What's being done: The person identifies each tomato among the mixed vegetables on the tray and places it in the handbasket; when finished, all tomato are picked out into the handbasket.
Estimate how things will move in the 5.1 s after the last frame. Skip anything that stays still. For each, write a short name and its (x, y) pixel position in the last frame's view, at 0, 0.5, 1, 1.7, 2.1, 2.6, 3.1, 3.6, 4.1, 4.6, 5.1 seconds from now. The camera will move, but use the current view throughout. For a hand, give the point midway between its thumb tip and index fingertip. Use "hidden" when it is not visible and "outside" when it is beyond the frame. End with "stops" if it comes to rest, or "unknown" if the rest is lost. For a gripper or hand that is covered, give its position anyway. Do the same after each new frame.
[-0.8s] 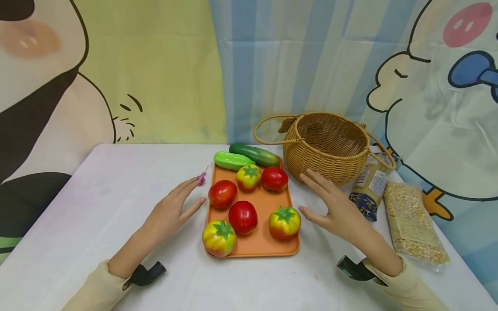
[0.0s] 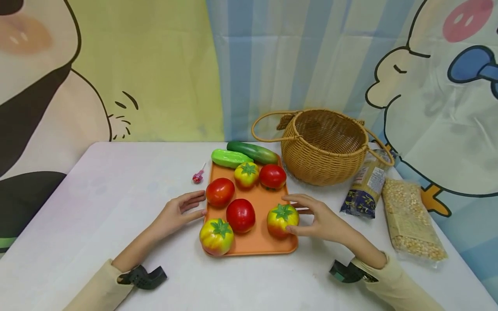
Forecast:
yellow-green tomato with red base: (282, 221) (281, 222) (281, 221) (281, 216) (287, 201) (298, 186) (307, 168) (312, 156) (315, 143) (320, 129) (316, 128)
right hand: (283, 214) (280, 218) (280, 217) (281, 212) (289, 201) (301, 186) (312, 169) (316, 156) (320, 142) (324, 126) (318, 124)

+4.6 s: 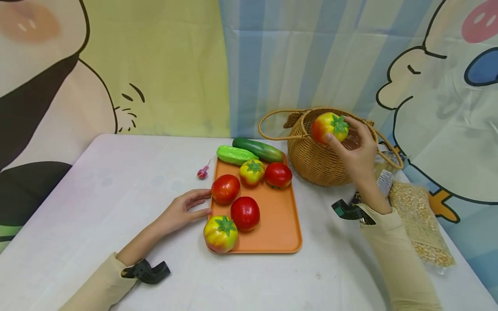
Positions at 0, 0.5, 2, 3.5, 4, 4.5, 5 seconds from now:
yellow-green tomato with red base: (330, 129) (326, 127) (317, 137) (322, 136) stops
right hand: (334, 126) (328, 123) (315, 136) (315, 136) (317, 127) (315, 131) (302, 144)

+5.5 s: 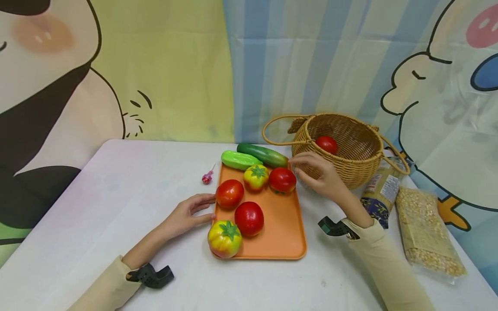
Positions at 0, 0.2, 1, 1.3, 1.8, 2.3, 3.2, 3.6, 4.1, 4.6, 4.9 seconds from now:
red tomato: (282, 181) (282, 181) (282, 180) (281, 180) (281, 181) (280, 186) (279, 186) (281, 183) (285, 179) (293, 170) (297, 167)
right hand: (292, 169) (289, 174) (279, 178) (277, 180) (277, 182) (275, 186) (275, 186) (278, 183) (282, 179) (291, 173) (296, 170)

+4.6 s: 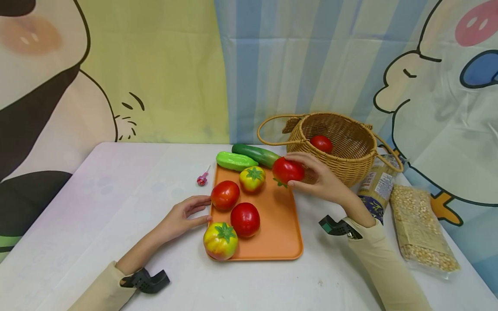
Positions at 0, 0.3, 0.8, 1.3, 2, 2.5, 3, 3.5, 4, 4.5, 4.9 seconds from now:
red tomato: (288, 170) (292, 167) (301, 159) (313, 150) (329, 140) (333, 137) (328, 134) (321, 135) (319, 140) stops
right hand: (286, 173) (291, 170) (302, 162) (316, 153) (333, 139) (334, 136) (326, 132) (320, 133) (318, 139) stops

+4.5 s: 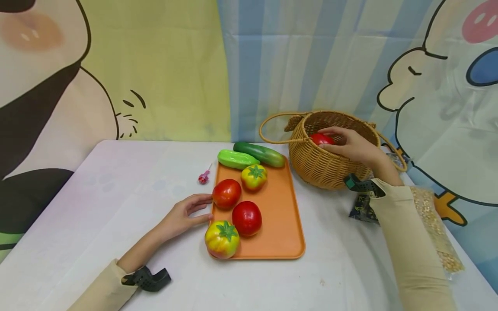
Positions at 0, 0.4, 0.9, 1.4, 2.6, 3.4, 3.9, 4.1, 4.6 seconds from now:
right hand: (319, 139) (320, 141) (319, 141) (322, 138) (325, 135) (292, 152) (268, 169) (263, 172) (255, 181)

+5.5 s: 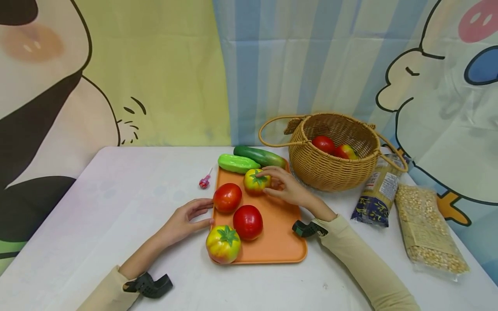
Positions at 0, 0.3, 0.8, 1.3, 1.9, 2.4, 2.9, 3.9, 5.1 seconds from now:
small yellow-green tomato: (257, 181) (257, 182) (258, 182) (259, 184) (259, 180) (263, 174) (269, 166) (295, 147) (325, 132)
right hand: (259, 185) (258, 187) (258, 186) (258, 184) (261, 180) (265, 175) (271, 167) (299, 148) (328, 132)

